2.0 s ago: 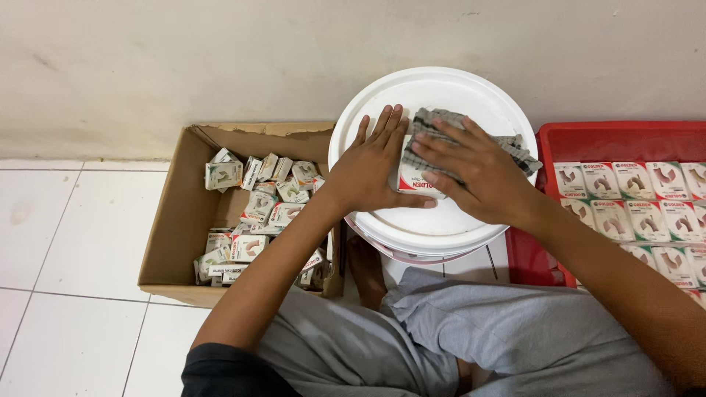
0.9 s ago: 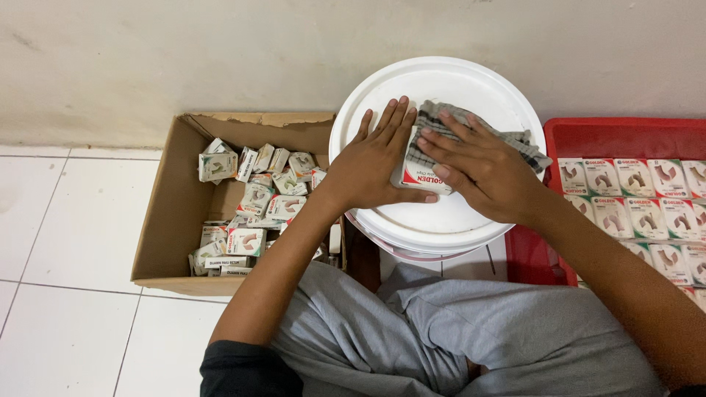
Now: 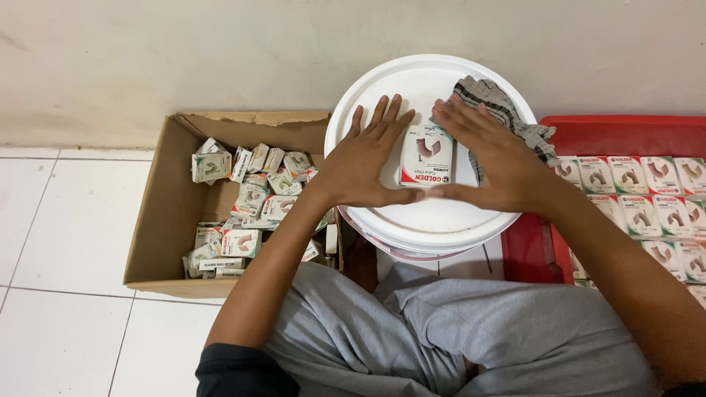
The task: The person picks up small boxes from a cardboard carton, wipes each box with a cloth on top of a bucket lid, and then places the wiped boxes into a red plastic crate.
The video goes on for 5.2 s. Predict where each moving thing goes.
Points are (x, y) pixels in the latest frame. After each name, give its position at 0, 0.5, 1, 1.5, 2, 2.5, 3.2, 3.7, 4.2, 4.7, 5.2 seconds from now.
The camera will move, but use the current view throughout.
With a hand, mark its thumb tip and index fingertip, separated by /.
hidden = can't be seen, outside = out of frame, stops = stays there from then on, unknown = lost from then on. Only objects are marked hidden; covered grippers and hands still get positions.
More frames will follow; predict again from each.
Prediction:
small white Golden cable clip box: (427, 156) (428, 144) (431, 156) (433, 165) (421, 157) (422, 159) (420, 162) (422, 162) (418, 167) (412, 172) hidden
gray checkered cloth: (496, 119) (496, 119) (496, 119) (496, 119) (496, 119) (464, 134) (460, 137) (465, 137) (461, 141) (456, 149) (454, 151)
left hand: (422, 197)/(412, 112) (418, 177)/(415, 106) (421, 137)/(414, 100) (417, 166)/(402, 181) (416, 197)/(393, 125) (428, 204)/(410, 124) (425, 205)/(406, 124) (428, 206)/(406, 121) (428, 203)/(407, 117) (426, 205)/(405, 111) (425, 205)/(406, 110)
right hand: (435, 195)/(432, 110) (432, 184)/(445, 108) (442, 129)/(462, 87) (454, 157)/(476, 196) (445, 186)/(448, 125) (456, 137)/(458, 125) (429, 162)/(414, 133) (431, 165)/(416, 136) (428, 177)/(411, 152) (427, 188)/(408, 163) (426, 191)/(406, 168)

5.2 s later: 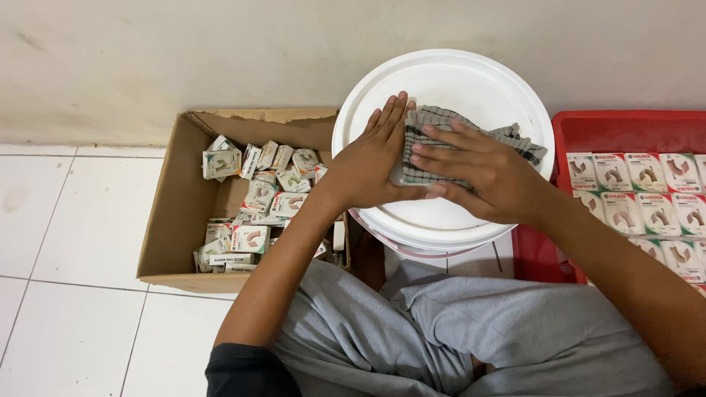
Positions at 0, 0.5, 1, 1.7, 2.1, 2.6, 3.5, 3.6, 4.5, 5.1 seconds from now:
gray checkered cloth: (461, 146) (461, 150) (461, 146) (459, 152) (491, 113) (488, 109) (488, 109) (488, 109) (488, 109) (461, 136)
left hand: (432, 202)/(414, 106) (430, 204)/(412, 116) (429, 201)/(410, 120) (425, 202)/(412, 121) (433, 202)/(411, 122) (416, 200)/(422, 118) (426, 138)/(404, 114) (429, 142)/(400, 126) (422, 193)/(396, 127) (445, 187)/(422, 112)
right hand: (433, 187)/(413, 165) (435, 204)/(412, 174) (436, 189)/(413, 170) (434, 188)/(410, 175) (473, 127)/(472, 96) (442, 197)/(444, 122) (448, 137)/(465, 96) (455, 141)/(467, 123) (445, 189)/(452, 138) (450, 151)/(450, 133)

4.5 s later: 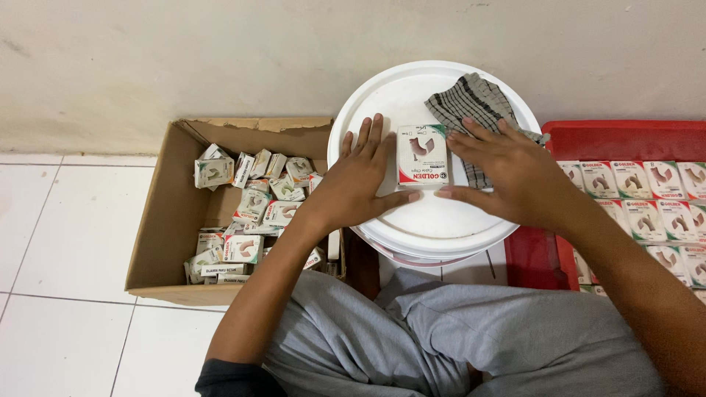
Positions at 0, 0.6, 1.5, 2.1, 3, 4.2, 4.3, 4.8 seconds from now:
gray checkered cloth: (479, 116) (458, 146) (469, 146) (472, 149) (469, 141) stops
left hand: (418, 201)/(392, 136) (441, 195)/(418, 121) (436, 199)/(405, 121) stops
right hand: (441, 197)/(448, 147) (446, 160)/(446, 142) (436, 160)/(425, 151) (441, 167)/(430, 163) (435, 167)/(419, 134) (437, 165)/(420, 137) (436, 172)/(418, 148) (435, 169)/(419, 141)

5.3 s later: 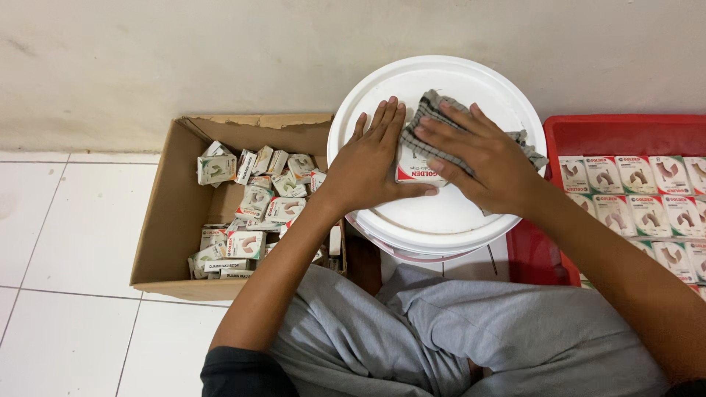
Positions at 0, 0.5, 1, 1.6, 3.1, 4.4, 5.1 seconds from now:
gray checkered cloth: (463, 137) (454, 148) (453, 151) (454, 149) (465, 133) (478, 127) (481, 132)
left hand: (433, 197)/(403, 109) (431, 198)/(402, 112) (427, 197)/(401, 109) (430, 196)/(402, 110) (431, 197)/(404, 112) (432, 199)/(402, 113) (425, 189)/(388, 114)
right hand: (432, 166)/(417, 137) (431, 179)/(411, 163) (430, 187)/(409, 172) (432, 183)/(411, 171) (435, 158)/(419, 132) (449, 135)/(437, 109) (419, 187)/(439, 114)

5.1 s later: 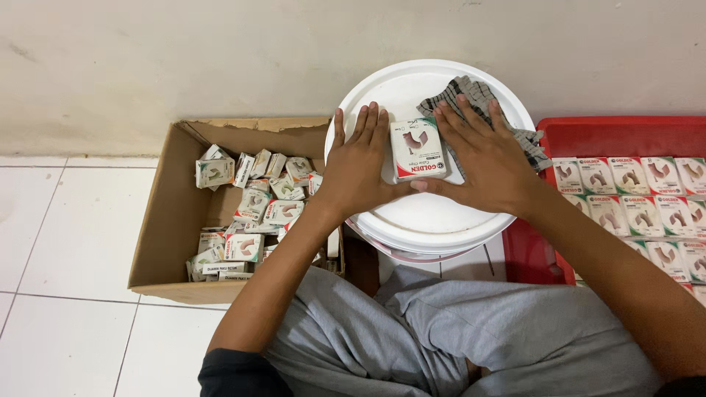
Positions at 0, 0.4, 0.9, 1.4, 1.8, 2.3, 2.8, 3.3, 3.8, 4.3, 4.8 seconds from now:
small white Golden cable clip box: (418, 149) (425, 146) (671, 111) outside outside outside outside outside outside hidden hidden
left hand: (422, 190)/(385, 116) (433, 190)/(392, 118) (644, 166)/(606, 68) outside/(680, 136) outside/(686, 168) outside outside outside outside outside (478, 219)/(466, 148)
right hand: (416, 187)/(435, 117) (427, 184)/(443, 110) (663, 172)/outside outside outside outside outside outside outside outside (464, 205)/(481, 142)

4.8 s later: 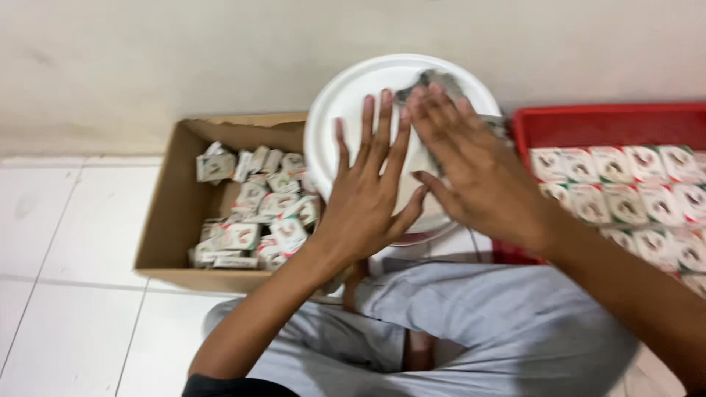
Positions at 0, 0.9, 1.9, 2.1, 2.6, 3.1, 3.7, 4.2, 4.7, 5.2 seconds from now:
gray checkered cloth: (441, 99) (441, 99) (441, 99) (441, 99) (441, 99) (416, 134) (427, 127) (424, 127) (424, 128) (421, 133)
small white Golden cable clip box: (240, 236) (234, 236) (194, 172) (239, 145) (398, 140) (393, 155) stops
left hand: (427, 184)/(407, 115) (239, 257)/(205, 225) (217, 206)/(151, 146) (258, 188)/(198, 106) (381, 183)/(392, 106) (394, 186)/(384, 108) stops
right hand: (413, 171)/(412, 106) (256, 235)/(211, 214) (206, 196)/(171, 141) (246, 179)/(216, 109) (418, 187)/(417, 100) (406, 162)/(398, 134) (402, 145)/(390, 125) (395, 146)/(384, 125) (396, 145)/(385, 128) (392, 153)/(380, 135)

